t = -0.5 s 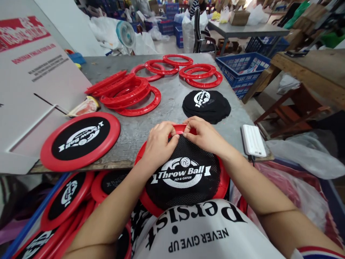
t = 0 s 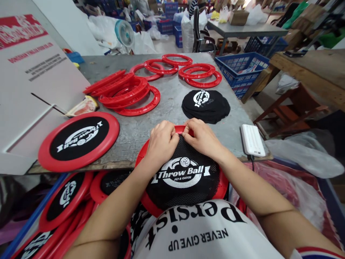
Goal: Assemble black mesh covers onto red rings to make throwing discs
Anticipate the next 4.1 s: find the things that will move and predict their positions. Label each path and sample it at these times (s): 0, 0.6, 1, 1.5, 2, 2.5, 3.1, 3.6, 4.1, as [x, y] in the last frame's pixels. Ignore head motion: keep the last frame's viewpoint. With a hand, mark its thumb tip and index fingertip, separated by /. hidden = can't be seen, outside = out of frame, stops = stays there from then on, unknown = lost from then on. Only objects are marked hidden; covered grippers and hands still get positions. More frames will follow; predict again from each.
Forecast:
red ring with black mesh cover: [182, 172] [182, 172] [183, 171] [183, 171] [184, 172] [186, 170] [191, 170] stops
left hand: [175, 134]/[173, 138] [177, 134]/[175, 138] [180, 144]/[173, 145] [173, 135]/[172, 140] [172, 134]/[171, 139] [177, 146]/[174, 144] [179, 139]/[176, 141] [177, 135]/[175, 140] [175, 135]/[173, 140]
right hand: [186, 132]/[187, 136] [188, 133]/[189, 136] [190, 132]/[191, 134] [180, 134]/[181, 134] [181, 131]/[184, 136] [188, 131]/[189, 135] [186, 135]/[186, 134] stops

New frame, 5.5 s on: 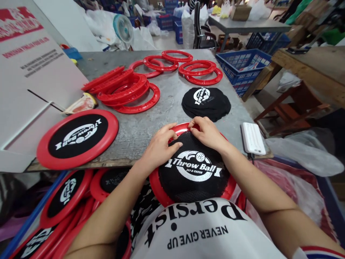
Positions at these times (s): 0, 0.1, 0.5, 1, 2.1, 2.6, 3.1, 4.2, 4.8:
left hand: [180, 143]/[177, 143] [178, 140]/[176, 142] [178, 137]/[177, 140] [177, 136]/[176, 140] [174, 147]/[175, 140] [177, 140]/[177, 141] [176, 138]/[176, 140] [178, 140]/[176, 138] [179, 138]/[177, 141]
right hand: [192, 128]/[190, 129] [193, 129]/[189, 129] [184, 135]/[183, 135] [183, 132]/[185, 135] [189, 135]/[184, 132] [183, 136]/[182, 136] stops

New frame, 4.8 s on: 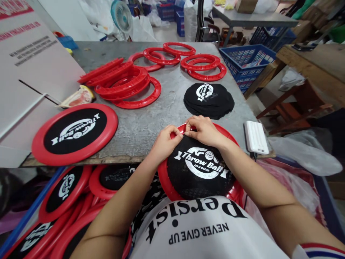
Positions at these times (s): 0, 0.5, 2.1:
red ring with black mesh cover: [201, 163] [201, 164] [166, 134]
left hand: [181, 136]/[179, 138] [180, 134]/[179, 137] [137, 136]/[137, 134]
right hand: [185, 132]/[187, 133] [186, 130]/[188, 133] [198, 122]/[198, 127]

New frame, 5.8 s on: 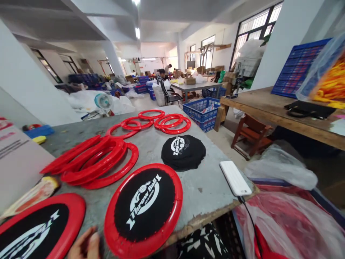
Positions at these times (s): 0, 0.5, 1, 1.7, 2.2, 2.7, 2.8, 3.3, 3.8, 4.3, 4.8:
red ring with black mesh cover: [144, 204] [150, 200] [154, 199] [158, 194] [152, 200] [138, 198] [130, 197] [152, 217] [164, 244] [191, 257] [195, 252]
smooth red plastic ring: hidden hidden [184, 185] [147, 204] [147, 209] [130, 212] [119, 212] [143, 246] outside outside outside

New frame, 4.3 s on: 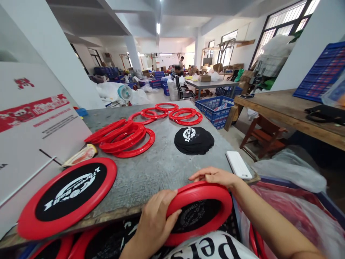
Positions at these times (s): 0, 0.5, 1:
red ring with black mesh cover: [194, 212] [199, 209] [204, 200]
smooth red plastic ring: [194, 212] [199, 209] [205, 206]
left hand: [175, 206]/[175, 190] [168, 202]/[184, 192] [174, 202]/[182, 194]
right hand: [203, 179]/[189, 179] [219, 197]/[206, 194] [215, 179]/[214, 187]

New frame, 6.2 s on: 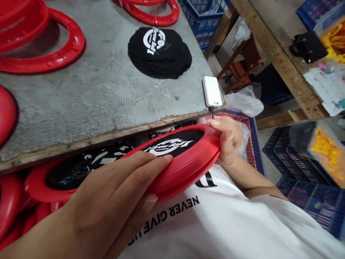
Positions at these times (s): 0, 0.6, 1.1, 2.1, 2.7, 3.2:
red ring with black mesh cover: [171, 151] [172, 150] [174, 151] [180, 151] [182, 150] [178, 151]
smooth red plastic ring: [172, 160] [173, 160] [175, 161] [182, 161] [183, 159] [178, 160]
left hand: [144, 194]/[167, 160] [141, 194]/[168, 161] [142, 197]/[170, 163] [152, 194]/[182, 161] [148, 194]/[180, 162] [165, 191]/[173, 163]
right hand: [213, 139]/[206, 127] [216, 144]/[214, 129] [217, 145]/[213, 140] [236, 142]/[226, 124] [234, 140]/[220, 124] [221, 142]/[214, 133]

